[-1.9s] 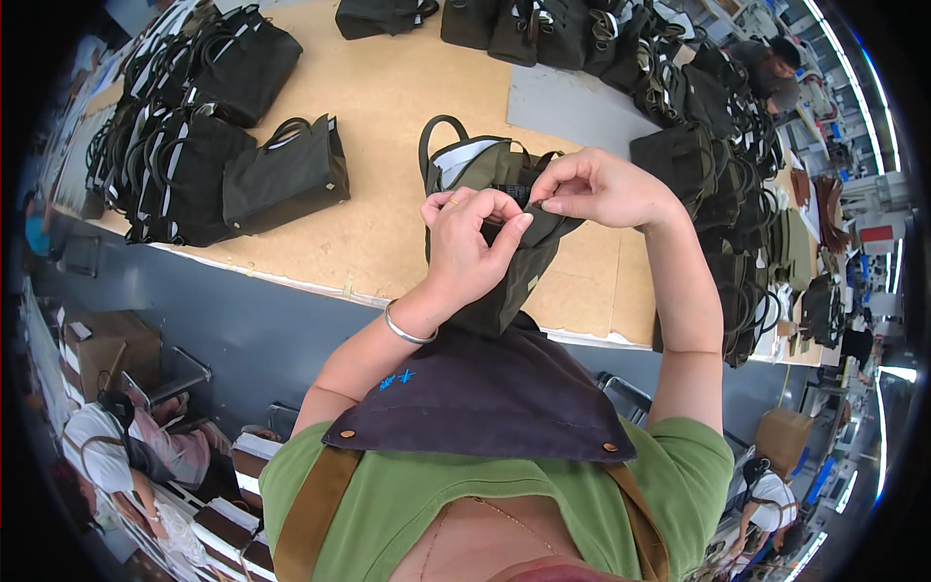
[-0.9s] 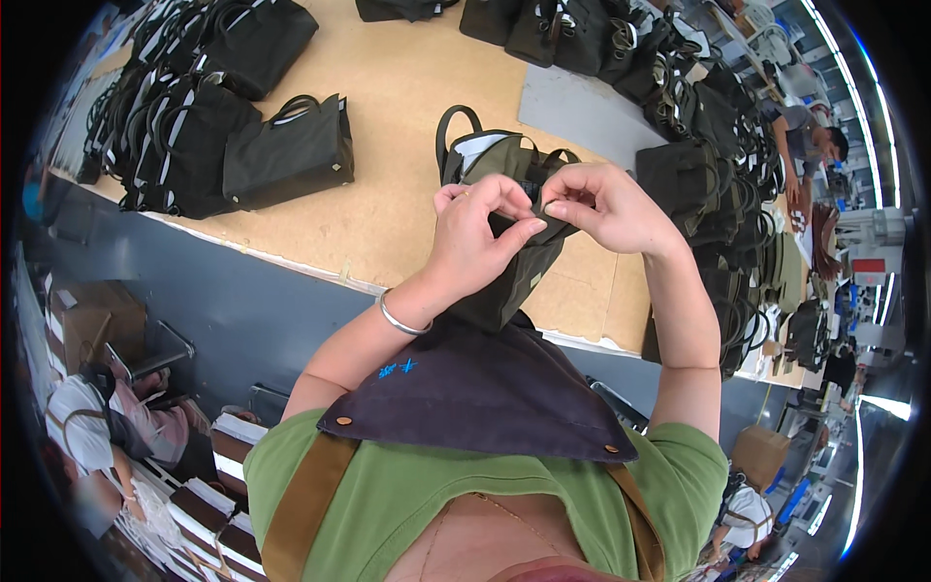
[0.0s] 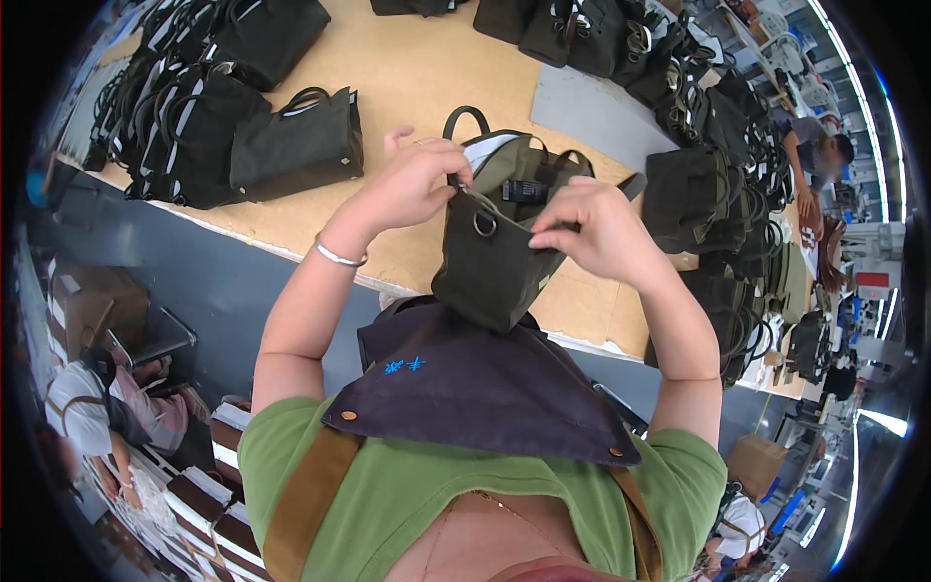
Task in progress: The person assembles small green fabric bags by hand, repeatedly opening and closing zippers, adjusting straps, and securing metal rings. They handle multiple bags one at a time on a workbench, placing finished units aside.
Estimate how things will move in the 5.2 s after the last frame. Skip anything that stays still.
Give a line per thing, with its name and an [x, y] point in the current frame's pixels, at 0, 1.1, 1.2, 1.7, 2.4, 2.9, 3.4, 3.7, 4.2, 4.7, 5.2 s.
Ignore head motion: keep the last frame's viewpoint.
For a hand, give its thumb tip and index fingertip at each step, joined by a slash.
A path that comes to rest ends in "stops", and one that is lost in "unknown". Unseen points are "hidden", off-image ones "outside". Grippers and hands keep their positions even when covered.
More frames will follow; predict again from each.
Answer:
olive green fabric bag: [506, 228] [509, 190] [509, 188] [505, 187] [503, 225] stops
left hand: [444, 188]/[458, 182] [483, 268]/[487, 255] [484, 260]/[488, 245] [476, 251]/[474, 242] [484, 224]/[503, 199] [491, 239]/[489, 222] [493, 232]/[490, 211] [495, 230]/[490, 212] [496, 229]/[490, 214] [495, 234]/[488, 217] [504, 228]/[499, 215]
right hand: [540, 246]/[546, 230] [534, 218]/[530, 216] [531, 224]/[527, 223] [514, 241]/[512, 238] [535, 228]/[534, 227] [528, 222]/[526, 218] [527, 234]/[514, 225] [530, 236]/[516, 228] [532, 237]/[516, 230] [533, 245]/[516, 239] [523, 243]/[535, 252]

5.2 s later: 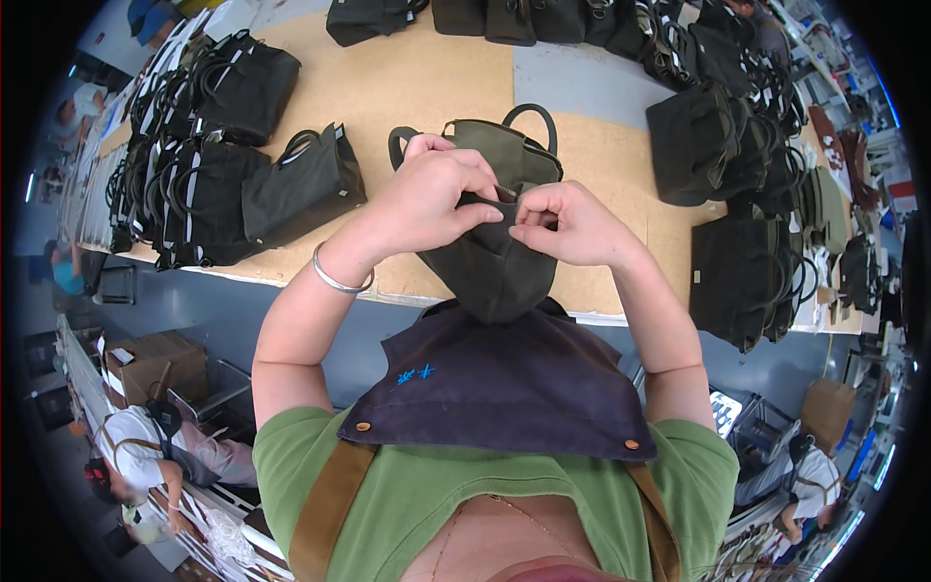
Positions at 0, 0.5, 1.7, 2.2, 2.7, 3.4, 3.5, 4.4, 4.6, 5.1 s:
olive green fabric bag: [492, 218] [487, 217] [497, 217] [498, 216] [494, 218] [485, 218] [485, 218] [489, 222] [502, 217] [519, 215]
left hand: [489, 221]/[482, 210] [497, 206]/[485, 202] [487, 201]/[489, 195] [492, 202]/[492, 196] [523, 196]/[521, 191] [513, 193]/[510, 194] [512, 192]/[509, 193] [513, 224]/[504, 218] [507, 243]/[498, 233] [502, 225]/[500, 214]
right hand: [516, 231]/[530, 238] [522, 212]/[539, 220] [511, 229]/[526, 231] [508, 233]/[522, 230] [548, 206]/[538, 206] [542, 209]/[538, 217] [540, 210]/[537, 217] [548, 243]/[551, 208] [561, 253]/[559, 215] [564, 236]/[553, 206]

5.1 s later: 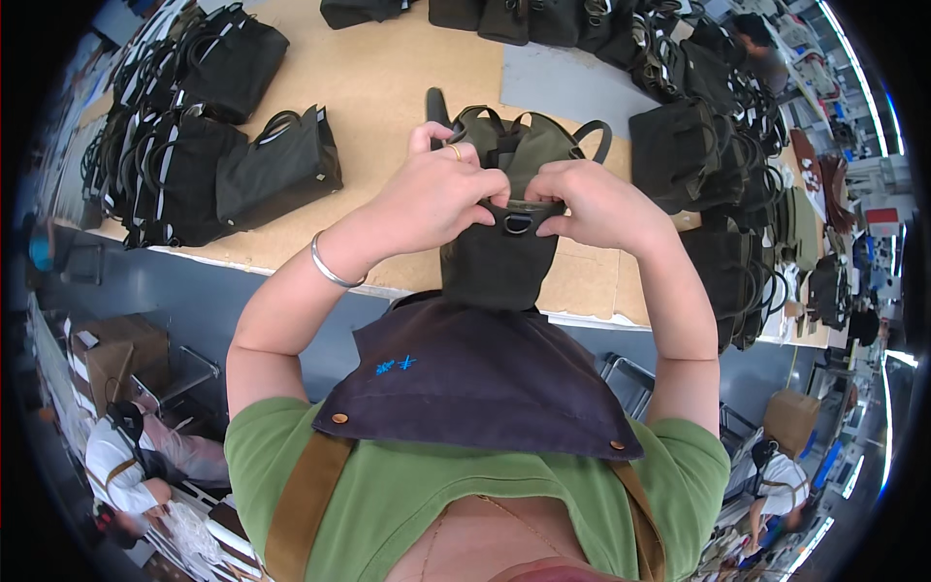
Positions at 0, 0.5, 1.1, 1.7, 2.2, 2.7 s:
olive green fabric bag: [503, 211] [492, 222] [489, 221] [485, 226] [487, 227] [498, 159]
left hand: [486, 219]/[486, 208] [473, 212]/[468, 205] [465, 218]/[471, 200] [477, 225]/[484, 216] [486, 228]/[484, 225] [489, 250]/[491, 239]
right hand: [546, 234]/[537, 204] [534, 219]/[527, 209] [540, 221]/[514, 209] [521, 223]/[515, 221] [512, 230]/[516, 230] [512, 248]/[514, 242]

